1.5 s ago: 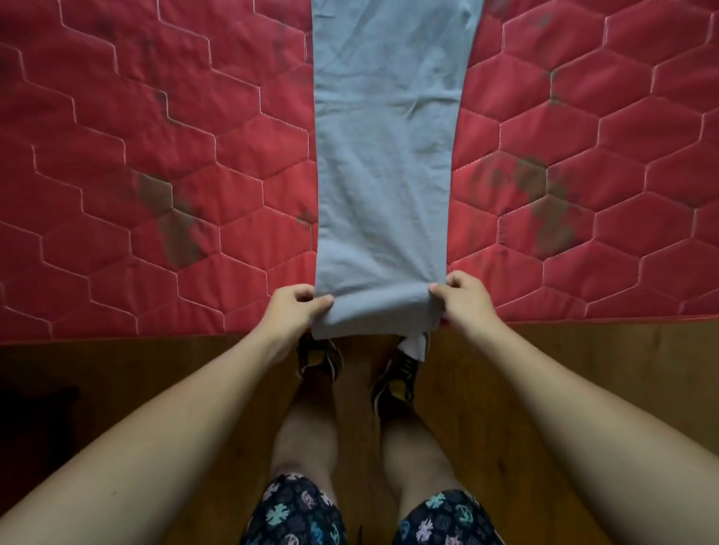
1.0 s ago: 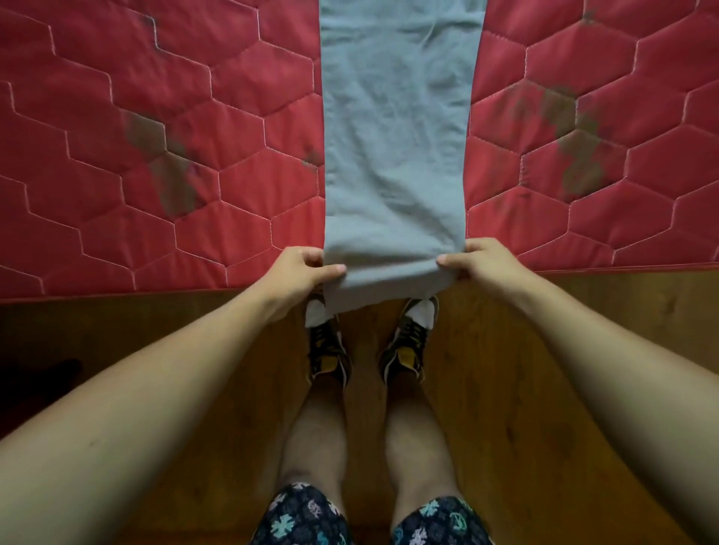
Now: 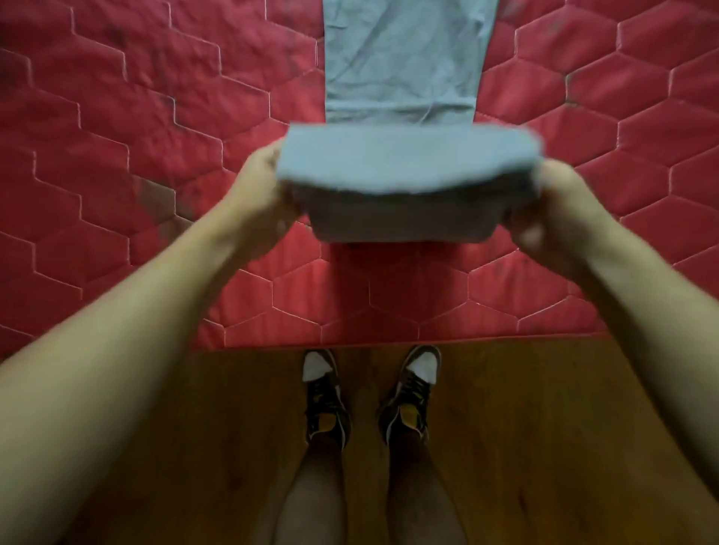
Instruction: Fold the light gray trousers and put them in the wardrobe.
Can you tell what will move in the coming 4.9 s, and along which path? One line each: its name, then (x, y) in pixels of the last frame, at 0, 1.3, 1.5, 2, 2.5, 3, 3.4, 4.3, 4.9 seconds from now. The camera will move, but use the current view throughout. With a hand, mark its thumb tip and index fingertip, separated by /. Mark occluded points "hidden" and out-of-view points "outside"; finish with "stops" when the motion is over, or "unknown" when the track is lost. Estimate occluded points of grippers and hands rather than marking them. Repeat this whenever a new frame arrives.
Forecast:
light gray trousers: (404, 107) outside outside (402, 32) (397, 47) (398, 49) (399, 43) (398, 41) (407, 37)
left hand: (324, 163)/(341, 149) (334, 13)/outside (342, 0)/(342, 0) (339, 192)/(344, 186) (347, 54)/(345, 48) (378, 28)/outside (388, 29)/outside outside (403, 72)/(405, 35)
right hand: (484, 163)/(465, 170) (447, 3)/outside (443, 9)/(446, 25) (443, 183)/(437, 174) (428, 35)/(423, 39) (415, 24)/outside (420, 36)/outside outside (493, 36)/(515, 21)

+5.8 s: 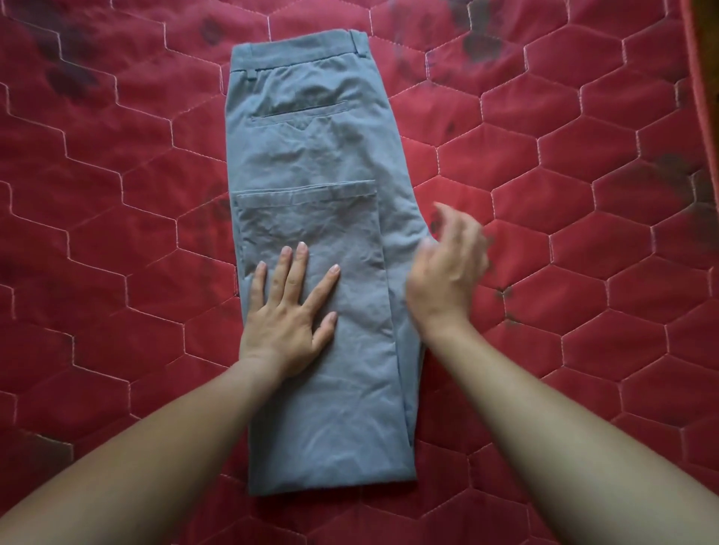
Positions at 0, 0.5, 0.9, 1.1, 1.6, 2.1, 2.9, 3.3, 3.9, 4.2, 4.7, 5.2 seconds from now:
light gray trousers: (331, 258) (323, 249) (318, 255) (318, 252) (306, 232) (316, 219) (319, 237) (320, 250) (309, 208) (308, 168) (318, 224) (325, 270)
left hand: (331, 313)/(329, 264) (326, 300)/(323, 251) (281, 225)/(268, 184) (252, 208)/(248, 200) (273, 178)/(253, 125) (299, 297)/(284, 249) (264, 388)/(254, 363) (266, 417)/(245, 359) (241, 306)/(247, 291) (235, 200)/(241, 194) (241, 277)/(249, 268) (224, 301)/(231, 291)
right hand: (422, 238)/(431, 206) (342, 260)/(354, 210) (337, 225)/(347, 179) (360, 204)/(358, 199) (297, 181)/(309, 126) (322, 317)/(333, 264) (377, 377)/(379, 381) (392, 398)/(405, 385) (393, 285)/(399, 280) (363, 208)/(359, 203) (382, 275)/(377, 279) (396, 321)/(383, 316)

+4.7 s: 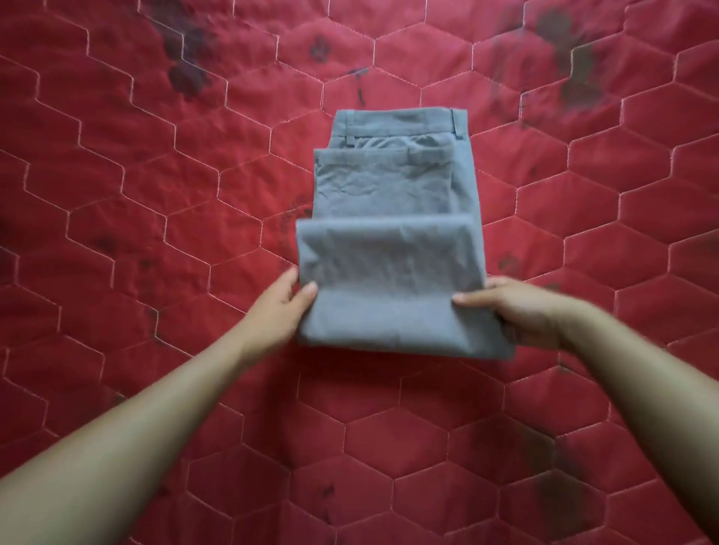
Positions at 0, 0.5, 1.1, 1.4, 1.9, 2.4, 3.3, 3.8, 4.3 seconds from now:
light gray trousers: (395, 247) (402, 295) (408, 264) (402, 264) (407, 269) (383, 466) (390, 297) (393, 289) (384, 288)
left hand: (317, 285)/(324, 277) (309, 309)/(316, 302) (368, 303)/(370, 259) (366, 279)/(369, 238) (391, 198)/(392, 165) (324, 379)/(333, 371) (336, 355)/(342, 321) (362, 295)/(354, 258) (364, 265)/(352, 218)
right hand: (449, 306)/(441, 306) (463, 354)/(447, 346) (397, 314)/(414, 258) (407, 284)/(420, 238) (420, 203)/(439, 166) (437, 388)/(435, 381) (407, 386)/(415, 354) (388, 309)/(404, 277) (392, 273)/(414, 223)

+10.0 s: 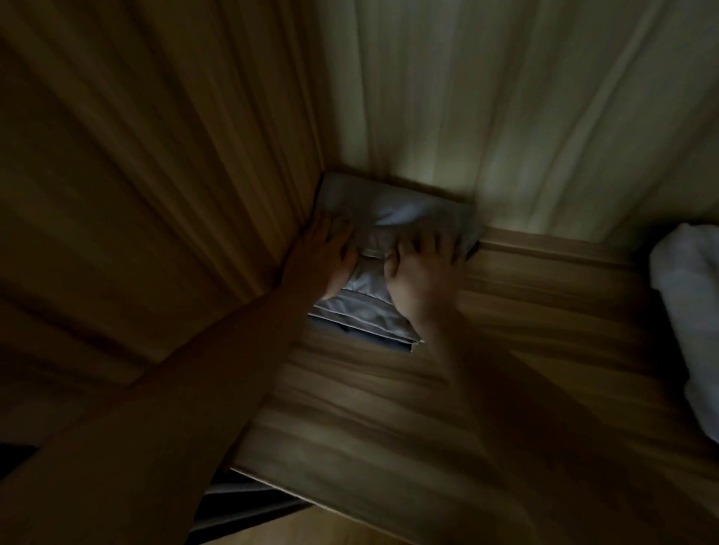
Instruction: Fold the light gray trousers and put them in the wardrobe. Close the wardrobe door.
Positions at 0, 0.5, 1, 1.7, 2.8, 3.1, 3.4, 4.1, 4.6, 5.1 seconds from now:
light gray trousers: (380, 253) (352, 274) (352, 274) (352, 274) (352, 274) (352, 274) (352, 274) hidden hidden hidden
right hand: (391, 258)/(404, 249) (453, 492)/(455, 449) unknown

